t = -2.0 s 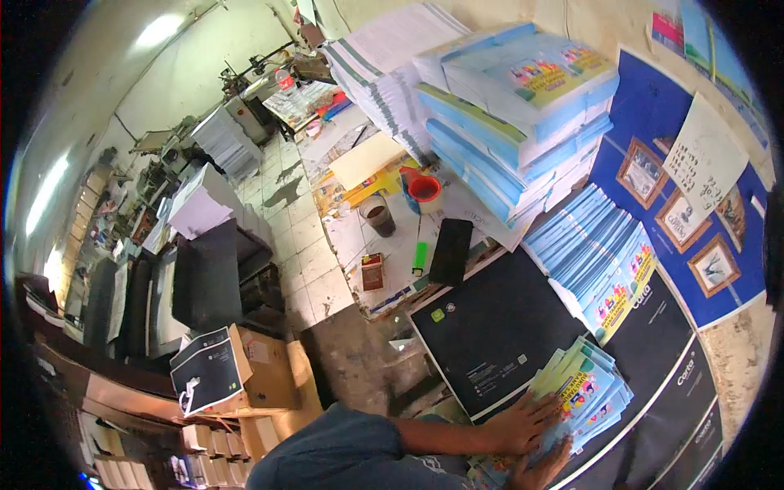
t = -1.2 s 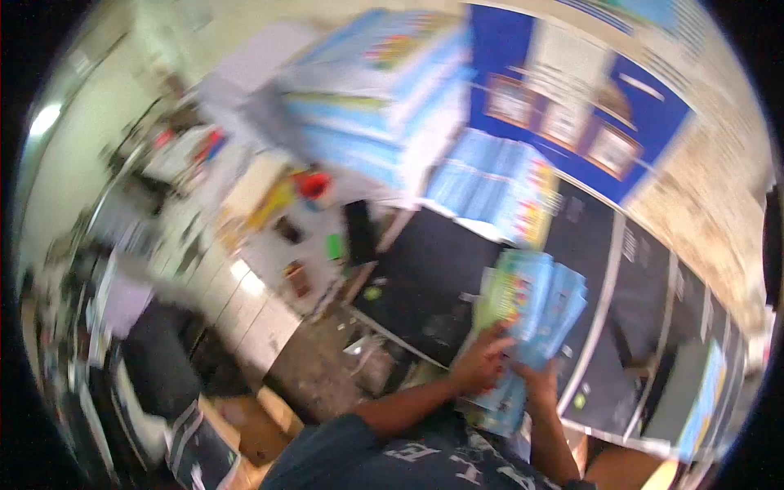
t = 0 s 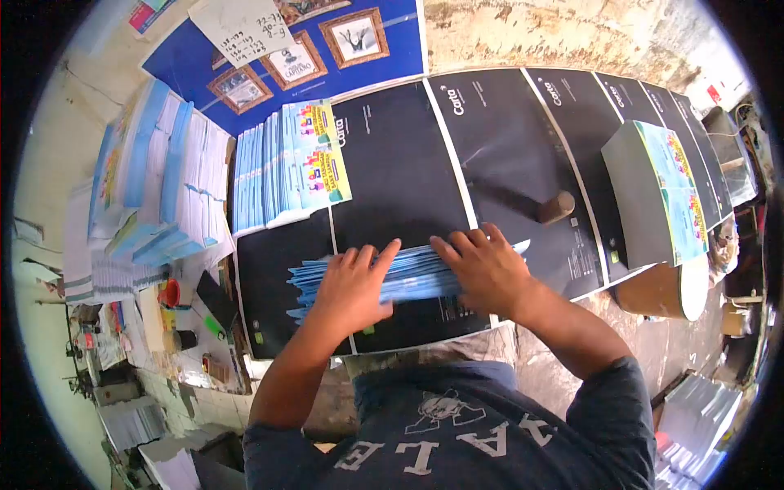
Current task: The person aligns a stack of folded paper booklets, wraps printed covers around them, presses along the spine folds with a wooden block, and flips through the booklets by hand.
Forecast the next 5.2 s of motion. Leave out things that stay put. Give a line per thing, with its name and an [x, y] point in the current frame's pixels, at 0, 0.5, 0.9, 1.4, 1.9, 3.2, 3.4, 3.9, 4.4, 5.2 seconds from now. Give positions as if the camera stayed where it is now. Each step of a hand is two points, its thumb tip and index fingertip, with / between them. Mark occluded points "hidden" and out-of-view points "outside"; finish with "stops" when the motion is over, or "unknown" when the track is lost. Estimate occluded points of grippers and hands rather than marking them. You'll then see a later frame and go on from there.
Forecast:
stack of folded blue booklet covers: [408, 276] [412, 287] [411, 280] [411, 282] [411, 289] [409, 287] [419, 288] [399, 283] [395, 269] [398, 282]
left hand: [385, 304]/[393, 242] [392, 321]/[399, 247] [402, 321]/[400, 244] [401, 327]/[398, 252] [401, 310]/[396, 280] [335, 314]/[325, 286] [339, 324]/[327, 280] [338, 313]/[315, 264] [336, 282]/[308, 255] [347, 319]/[302, 275]
right hand: [464, 280]/[441, 235] [472, 306]/[449, 252] [441, 321]/[424, 270] [422, 329]/[419, 258] [434, 300]/[438, 274] [492, 295]/[487, 251] [551, 266]/[525, 223] [526, 233]/[471, 229] [510, 290]/[475, 219] [490, 303]/[502, 245]

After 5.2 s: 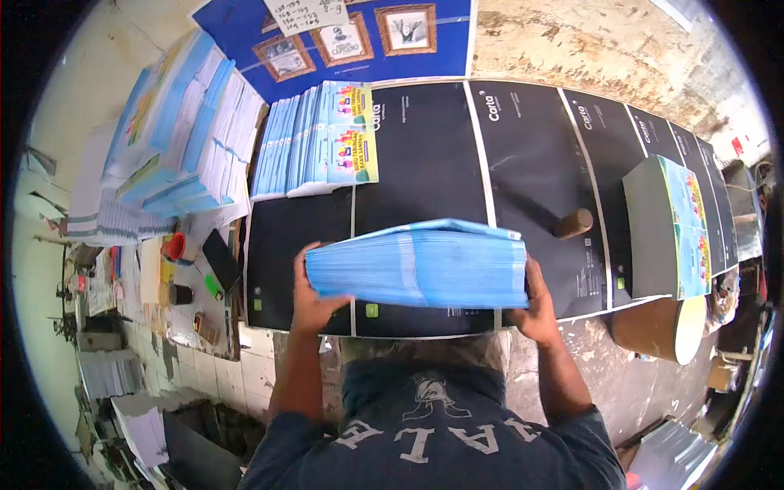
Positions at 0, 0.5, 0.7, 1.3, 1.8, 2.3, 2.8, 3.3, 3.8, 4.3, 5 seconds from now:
stack of folded blue booklet covers: [414, 267] [431, 272] [438, 290] [434, 280] [408, 275] [413, 275] [410, 276] [408, 290] [414, 279] [422, 299] [405, 290]
left hand: [357, 295]/[319, 244] [365, 316]/[336, 258] [365, 313]/[355, 271] [365, 309]/[352, 263] [342, 294]/[331, 273] [361, 307]/[326, 261] [342, 291]/[329, 267] [342, 304]/[332, 281] [351, 280]/[349, 265] [369, 257]/[334, 228] [357, 253]/[337, 240]
right hand: [499, 304]/[519, 249] [490, 296]/[512, 240] [516, 292]/[519, 252] [357, 330]/[341, 266] [495, 296]/[488, 238] [482, 309]/[500, 248] [481, 301]/[493, 261] [486, 298]/[492, 275] [488, 304]/[494, 278] [504, 348]/[520, 297] [382, 305]/[388, 249]

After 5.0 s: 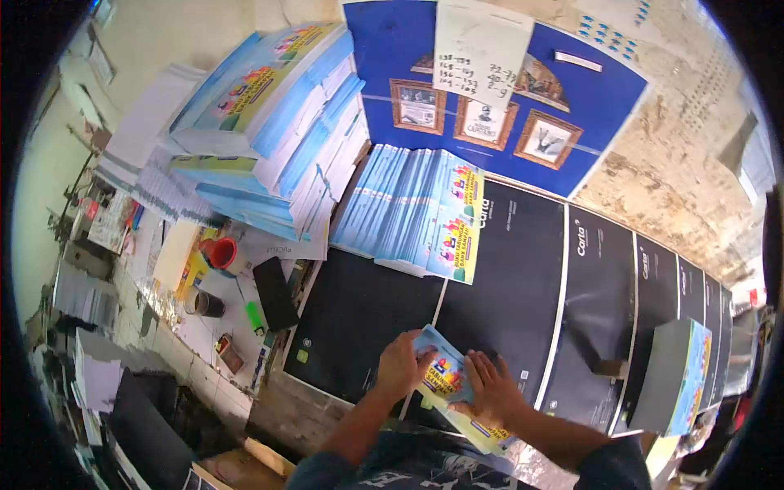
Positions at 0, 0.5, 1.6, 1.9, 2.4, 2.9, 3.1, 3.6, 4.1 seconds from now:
stack of folded blue booklet covers: [459, 390] [462, 388] [481, 406] [490, 412] [483, 409] [496, 217] [477, 225] [484, 231] [484, 231]
left hand: [437, 352]/[419, 331] [436, 358]/[418, 339] [503, 430]/[499, 408] [459, 413]/[467, 386] [482, 428]/[501, 399] [485, 207]/[465, 203] [477, 220]/[438, 183] [478, 211]/[455, 173] [421, 366]/[415, 348]
right hand: [449, 407]/[468, 358] [490, 410]/[514, 369] [527, 440]/[545, 418] [529, 438]/[545, 419] [527, 440]/[542, 419] [544, 403]/[568, 382] [543, 399]/[559, 384] [669, 388]/[677, 385] [682, 343]/[695, 347]

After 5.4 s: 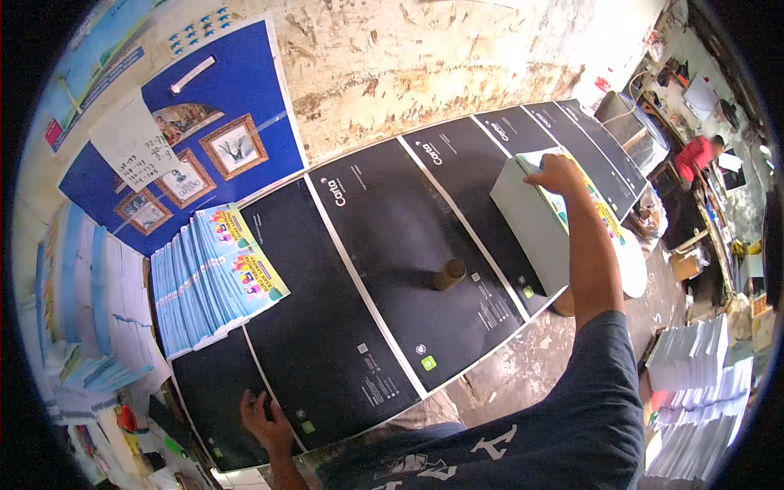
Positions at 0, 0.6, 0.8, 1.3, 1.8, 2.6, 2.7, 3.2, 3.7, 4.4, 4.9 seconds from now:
batch of printed sheets with white backs: [582, 198] [581, 197] [576, 205] [390, 473] [299, 438] [330, 408] [330, 408] [359, 416] stops
left hand: [272, 406]/[263, 397] [270, 408]/[260, 396] [263, 409]/[253, 396] [333, 489]/[266, 431] [224, 469]/[207, 444] [282, 436]/[269, 420] [275, 439]/[266, 424] [302, 445]/[302, 439] [302, 448]/[294, 449] [313, 460]/[300, 450] [301, 457]/[294, 449]
right hand: [527, 181]/[546, 170] [530, 176]/[537, 173] [572, 164]/[577, 162] [453, 431]/[399, 382] [401, 420]/[386, 399] [399, 394]/[393, 373] [400, 395]/[391, 376] [452, 383]/[448, 364] [437, 400]/[420, 391] [439, 399]/[427, 391] [429, 399]/[426, 387]

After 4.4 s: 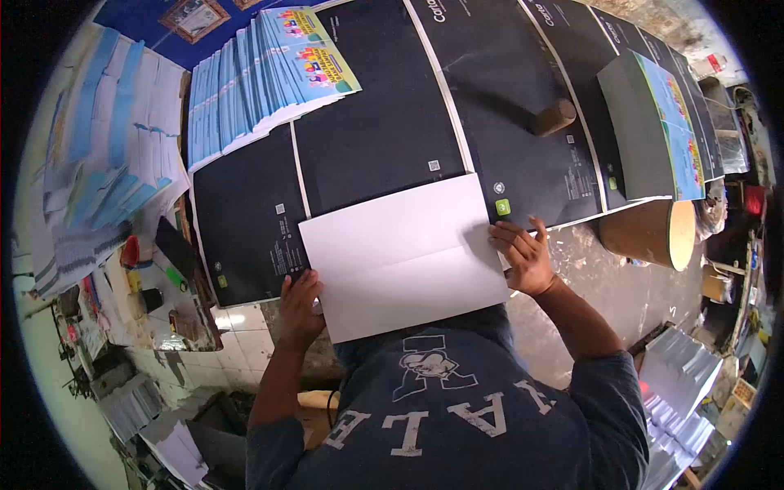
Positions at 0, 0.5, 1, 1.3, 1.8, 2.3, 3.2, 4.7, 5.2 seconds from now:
batch of printed sheets with white backs: [403, 258] [402, 253] [399, 245] [393, 226] [402, 211] [403, 209] [381, 214] [411, 207] [407, 218]
left hand: [332, 300]/[319, 285] [319, 295]/[313, 282] [325, 292]/[314, 281] [317, 263]/[302, 271] [342, 221]/[390, 200] [367, 229]/[402, 230] [375, 218]/[371, 187] [381, 207]/[376, 177] [388, 214]/[402, 185]
right hand: [501, 256]/[494, 241] [496, 250]/[497, 233] [489, 257]/[497, 233] [465, 214]/[496, 218] [463, 212]/[495, 222] [459, 201]/[483, 179] [381, 215]/[381, 178] [408, 208]/[424, 167] [423, 210]/[434, 161]

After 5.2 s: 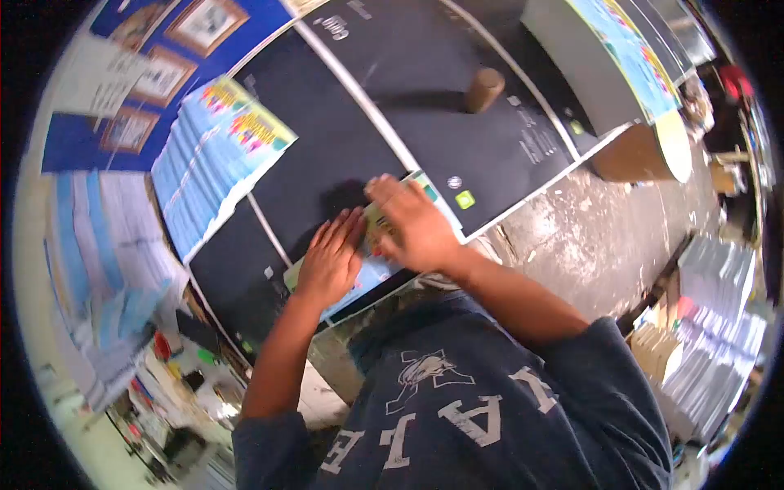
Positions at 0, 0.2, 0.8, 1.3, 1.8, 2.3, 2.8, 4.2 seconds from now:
batch of printed sheets with white backs: [371, 249] [368, 248] [364, 257] [353, 258] [353, 258] [353, 258] [360, 253] [380, 238]
brown wooden block: [483, 91] [483, 91] [396, 208] [367, 286] [331, 323] [315, 339] [351, 302] [381, 277]
left hand: [355, 249]/[358, 218] [357, 252]/[361, 219] [359, 256]/[361, 224] [356, 259]/[359, 226] [358, 260]/[358, 225] [356, 259]/[356, 223] [354, 250]/[360, 223] [352, 272]/[363, 222]
right hand: [381, 237]/[373, 189] [478, 77]/[511, 56] [369, 203]/[392, 218] [337, 319]/[350, 317] [306, 359]/[320, 351] [291, 365]/[310, 357] [325, 332]/[337, 333] [379, 319]/[403, 318]

